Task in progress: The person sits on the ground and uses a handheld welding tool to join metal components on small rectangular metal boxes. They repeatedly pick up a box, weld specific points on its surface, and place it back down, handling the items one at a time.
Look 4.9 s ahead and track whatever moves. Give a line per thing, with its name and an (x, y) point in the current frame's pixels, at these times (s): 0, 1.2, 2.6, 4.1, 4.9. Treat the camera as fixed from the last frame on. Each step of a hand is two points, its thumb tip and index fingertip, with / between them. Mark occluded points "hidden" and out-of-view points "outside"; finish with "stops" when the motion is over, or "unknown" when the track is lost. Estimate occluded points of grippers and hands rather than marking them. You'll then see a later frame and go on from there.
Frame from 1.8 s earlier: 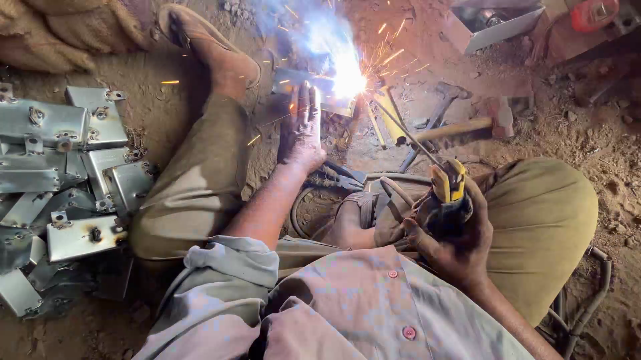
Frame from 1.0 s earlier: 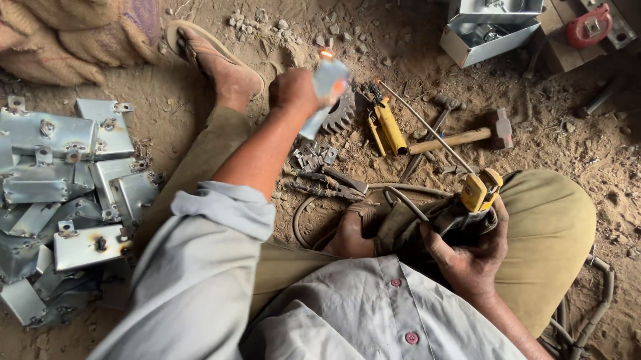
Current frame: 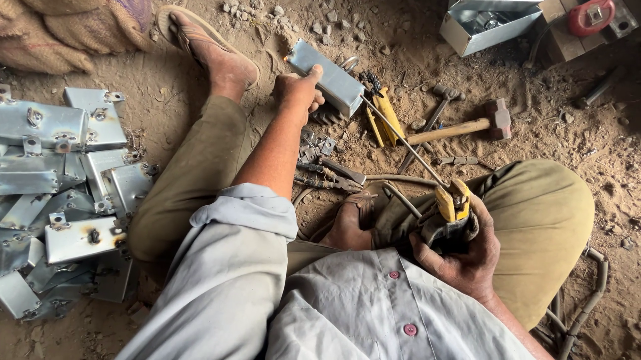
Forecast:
yellow and black welding electrode holder: (452, 215) (448, 219) (520, 219) (493, 196) (487, 187)
rectangular silver metal box: (327, 77) (323, 76) (337, 91) (343, 79) (335, 79)
left hand: (318, 68)/(311, 82) (318, 66)/(313, 86) (369, 67)/(356, 45) (335, 102)/(334, 112) (334, 102)/(331, 110)
right hand: (414, 241)/(462, 189) (414, 248)/(457, 194) (461, 241)/(524, 216) (451, 225)/(504, 180) (443, 217)/(488, 172)

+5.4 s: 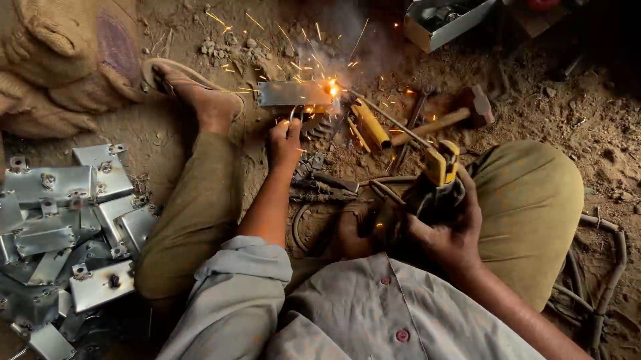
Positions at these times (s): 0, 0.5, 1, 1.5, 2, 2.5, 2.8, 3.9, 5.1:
yellow and black welding electrode holder: (440, 180) (430, 161) (429, 162) (453, 167) (447, 166) (448, 161) (452, 164) (450, 164) (402, 156)
rectangular silver metal box: (295, 97) (298, 98) (300, 98) (297, 97) (282, 107) (271, 107) (288, 105) (282, 102) (292, 109)
left hand: (295, 122)/(292, 131) (297, 121)/(298, 126) (299, 122)/(296, 125) (296, 119)/(291, 128) (295, 131)/(288, 135) (263, 110)/(255, 122) (288, 70)/(270, 63) (284, 100)/(280, 109) (201, 196)/(163, 201)
right hand: (406, 212)/(446, 163) (396, 196)/(436, 143) (394, 197)/(431, 147) (405, 196)/(444, 161) (406, 196)/(448, 158) (404, 190)/(445, 157) (407, 189)/(449, 159) (409, 189)/(447, 159) (369, 195)/(396, 157)

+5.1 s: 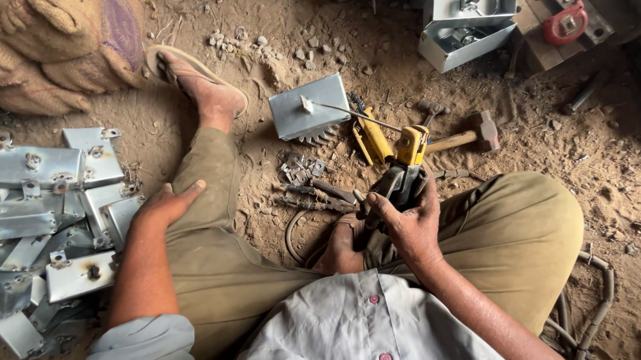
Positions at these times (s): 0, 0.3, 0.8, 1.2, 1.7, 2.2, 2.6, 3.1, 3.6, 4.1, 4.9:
yellow and black welding electrode holder: (409, 163) (405, 163) (402, 162) (406, 161) (400, 161) (403, 160) (406, 164) (394, 170) (391, 168) (392, 168) (332, 229)
left hand: (203, 183)/(163, 184) (204, 182)/(165, 183) (204, 184)/(164, 185) (204, 184)/(166, 185) (203, 185)/(165, 187) (204, 184)/(166, 186) (204, 183)/(168, 185) (208, 184)/(172, 185) (211, 184)/(175, 185) (213, 183)/(177, 186) (220, 175)/(210, 154)
right hand: (373, 197)/(402, 163) (371, 197)/(402, 159) (372, 196)/(394, 169) (373, 196)/(404, 157) (368, 198)/(395, 162) (372, 196)/(396, 161) (373, 199)/(406, 158) (364, 208)/(396, 160) (362, 206)/(393, 157) (361, 204)/(392, 156) (336, 246)/(332, 207)

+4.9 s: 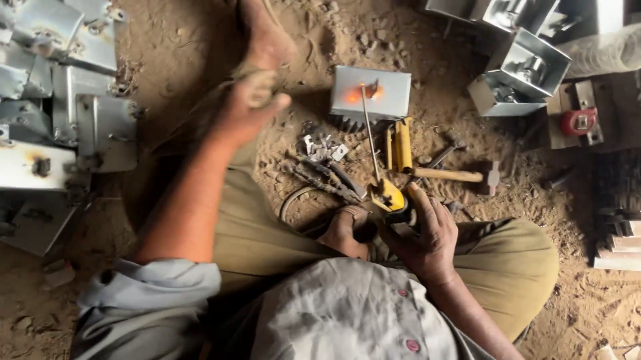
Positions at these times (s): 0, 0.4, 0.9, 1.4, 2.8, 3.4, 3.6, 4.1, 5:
yellow and black welding electrode holder: (394, 204) (377, 191) (382, 182) (384, 181) (381, 184) (390, 190) stops
left hand: (286, 101)/(276, 73) (297, 119)/(289, 88) (294, 120)/(288, 89) (294, 120)/(287, 91) (294, 127)/(288, 100) (293, 130)/(287, 106) (293, 131)/(287, 106) (290, 127)/(287, 106) (295, 130)/(288, 104)
right hand: (383, 221)/(412, 184) (373, 213)/(392, 173) (378, 205)/(397, 165) (380, 205)/(399, 163) (380, 209)/(394, 167) (383, 205)/(406, 174) stops

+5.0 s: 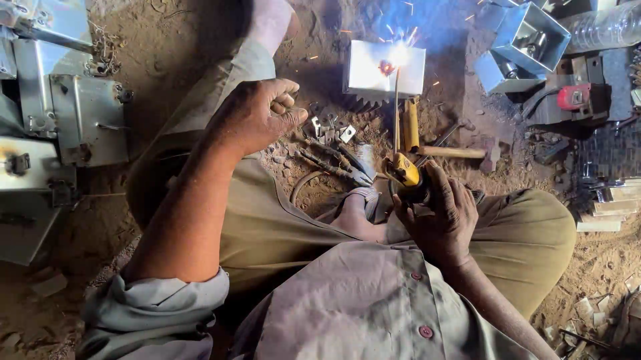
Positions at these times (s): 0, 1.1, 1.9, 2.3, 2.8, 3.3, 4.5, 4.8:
yellow and black welding electrode holder: (410, 179) (530, 169) (574, 189) (567, 186) (559, 184) (562, 185) (478, 94) (471, 95)
small metal tab with hole: hidden hidden hidden (318, 114) (310, 101) (331, 45) (352, 37) (349, 39)
left hand: (303, 116)/(293, 86) (320, 108)/(311, 77) (330, 99)/(321, 71) (324, 123)/(323, 105) (312, 101)/(310, 101) (326, 42)/(323, 40) (347, 12)/outside (341, 15)/(353, 4)
right hand: (401, 195)/(429, 162) (483, 183)/(517, 169) (547, 198)/(553, 188) (537, 198)/(545, 186) (529, 196)/(541, 186) (530, 197)/(540, 184) (439, 132)/(492, 77) (434, 130)/(485, 74)

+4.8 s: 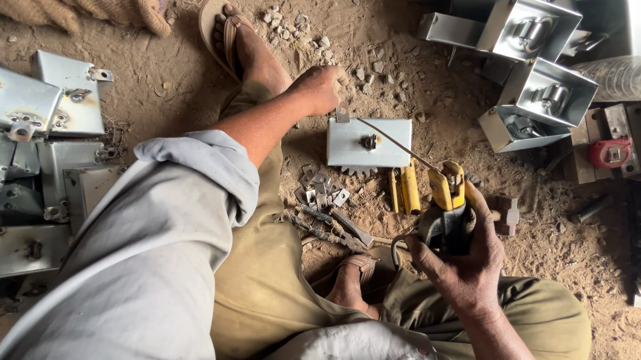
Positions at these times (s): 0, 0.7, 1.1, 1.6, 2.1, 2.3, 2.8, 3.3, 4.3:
yellow and black welding electrode holder: (449, 205) (445, 211) (445, 217) (444, 207) (443, 205) (442, 204) (442, 200) (387, 224) (379, 220)
left hand: (331, 95)/(343, 82) (333, 96)/(344, 82) (341, 99)/(344, 83) (345, 90)/(344, 88) (346, 85)/(345, 78) (346, 85)/(343, 79) (345, 86)/(343, 88) (346, 61)/(333, 58) (336, 55)/(323, 57)
right hand: (411, 241)/(464, 183) (409, 244)/(459, 188) (411, 249)/(458, 192) (407, 242)/(454, 186) (409, 241)/(449, 183) (409, 241)/(450, 183) (408, 238)/(448, 180) (385, 248)/(403, 201) (389, 245)/(394, 200)

